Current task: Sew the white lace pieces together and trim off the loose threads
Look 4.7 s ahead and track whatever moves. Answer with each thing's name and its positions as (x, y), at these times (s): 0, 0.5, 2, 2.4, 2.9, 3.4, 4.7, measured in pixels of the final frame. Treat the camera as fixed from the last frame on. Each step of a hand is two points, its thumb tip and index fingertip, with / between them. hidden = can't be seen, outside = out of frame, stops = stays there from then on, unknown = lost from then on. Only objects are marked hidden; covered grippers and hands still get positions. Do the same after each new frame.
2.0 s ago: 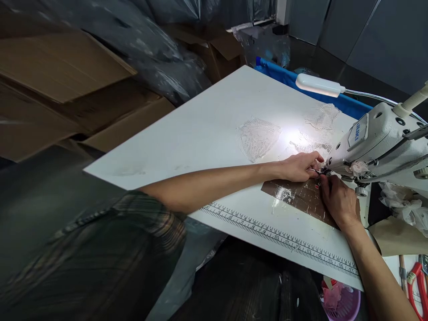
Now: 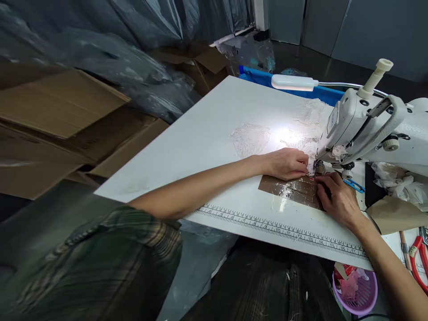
white lace piece: (302, 158) (303, 153) (301, 149) (301, 147) (302, 145) (304, 140) (305, 143)
left hand: (303, 172)/(303, 174) (308, 170)/(306, 174) (305, 178)/(305, 180) (304, 178)/(306, 177) (304, 180)/(308, 173) (305, 165)/(314, 166) (298, 161)/(301, 147)
right hand: (319, 184)/(313, 179) (315, 186)/(308, 177) (317, 183)/(310, 174) (317, 184)/(312, 173) (333, 167)/(327, 180) (330, 179)/(329, 175) (309, 204)/(310, 218)

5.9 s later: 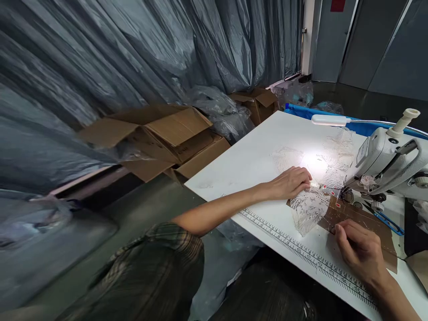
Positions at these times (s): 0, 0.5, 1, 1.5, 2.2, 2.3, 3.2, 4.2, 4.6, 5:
white lace piece: (309, 209) (317, 233) (323, 226) (322, 225) (322, 224) (321, 224) (326, 223) (318, 204) (321, 206) (326, 207)
white lace piece: (288, 159) (288, 159) (289, 163) (272, 192) (275, 184) stops
white lace piece: hidden hidden hidden (285, 160) (286, 152) (285, 153) (284, 151) stops
left hand: (310, 186)/(306, 188) (319, 200)/(324, 200) (284, 158)/(280, 163) (282, 183)/(287, 174) (286, 154)/(282, 153) (285, 153)/(279, 154) (301, 164)/(307, 160) (338, 177)/(339, 178) (330, 196)/(334, 197) (330, 210)/(335, 203)
right hand: (336, 226)/(337, 244) (331, 225)/(329, 203) (336, 219)/(333, 206) (337, 219)/(332, 208) (337, 218)/(330, 208) (336, 219)/(330, 208) (340, 213)/(331, 206) (353, 207)/(349, 208) (343, 211)/(345, 217) (341, 205)/(347, 208)

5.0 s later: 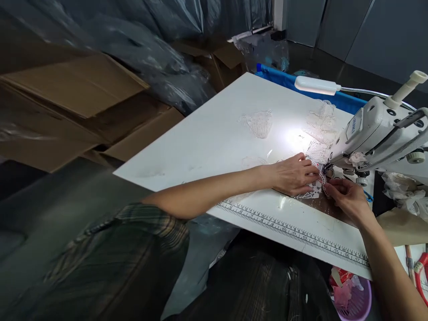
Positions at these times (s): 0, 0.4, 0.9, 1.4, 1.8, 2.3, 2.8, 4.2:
white lace piece: (309, 185) (309, 186) (309, 187) (308, 186) (308, 187) (308, 187) (309, 181) (312, 174)
left hand: (312, 188)/(316, 181) (314, 186)/(317, 182) (314, 187)/(313, 188) (313, 186)/(313, 188) (312, 187)/(314, 190) (313, 187)/(314, 190) (315, 184)/(314, 182) (315, 179)/(318, 178)
right hand: (323, 183)/(327, 184) (322, 186)/(320, 185) (323, 190)/(317, 187) (327, 187)/(318, 179) (324, 189)/(316, 181) (325, 197)/(313, 192) (325, 197)/(313, 191) (324, 194)/(313, 184)

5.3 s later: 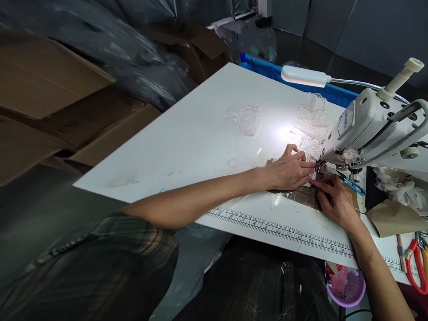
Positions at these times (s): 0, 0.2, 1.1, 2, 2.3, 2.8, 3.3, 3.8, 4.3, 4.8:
blue thread snips: (354, 186) (354, 186) (354, 186) (353, 183) (338, 198) hidden hidden hidden hidden hidden
white lace piece: (308, 160) (308, 160) (306, 163) (307, 157) (308, 151) (306, 148) (305, 145) (306, 145) (306, 148) (304, 169)
left hand: (309, 174)/(309, 176) (310, 174)/(310, 175) (307, 157)/(310, 155) (302, 173)/(307, 183) (313, 174)/(314, 169) (315, 170)/(315, 158) (311, 168)/(315, 157) (313, 169)/(316, 156) (310, 171)/(317, 158) (309, 165)/(309, 166)
right hand: (319, 189)/(306, 181) (319, 189)/(307, 181) (332, 180)/(328, 172) (351, 179)/(351, 188) (329, 192)/(331, 193) (320, 175)/(324, 176) (316, 171)/(319, 172) (316, 169)/(319, 174) (314, 171)/(316, 173) (335, 181)/(333, 182)

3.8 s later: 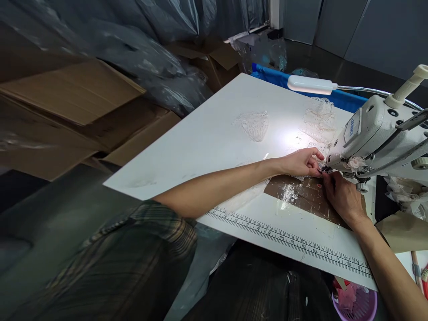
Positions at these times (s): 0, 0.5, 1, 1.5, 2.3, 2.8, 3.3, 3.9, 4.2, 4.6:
white lace piece: (312, 151) (312, 154) (311, 175) (313, 173) (313, 163) (314, 160) (314, 154) (315, 151) stops
left hand: (320, 175)/(323, 162) (317, 177)/(324, 164) (316, 171)/(316, 172) (318, 176)/(318, 179) (319, 177)/(315, 179) (318, 181)/(311, 183) (315, 186)/(311, 183) (313, 188)/(314, 180) (313, 189)/(316, 176) (313, 189)/(316, 176)
right hand: (323, 175)/(326, 180) (320, 177)/(323, 178) (343, 188)/(340, 189) (334, 187)/(330, 186) (335, 195)/(325, 195) (334, 187)/(322, 177) (329, 191)/(317, 182) (326, 189)/(320, 179) (341, 183)/(332, 184) (347, 180)/(337, 181)

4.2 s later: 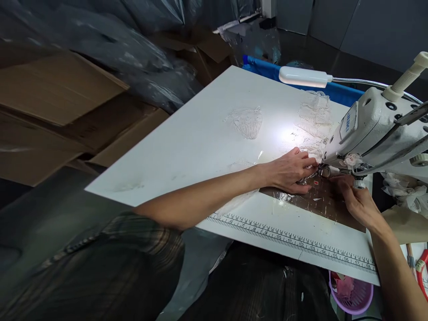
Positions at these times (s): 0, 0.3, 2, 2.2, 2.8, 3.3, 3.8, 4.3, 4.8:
white lace piece: (239, 198) (239, 198) (220, 191) (226, 191) (290, 279) (282, 237) (296, 196) (297, 199) (299, 211)
left hand: (310, 186)/(313, 173) (310, 186)/(313, 173) (251, 162)/(250, 158) (255, 160)/(254, 161) (312, 244)/(320, 239) (295, 197)/(309, 186) (303, 176)/(308, 178) (312, 184)/(310, 187) (309, 183)/(305, 186)

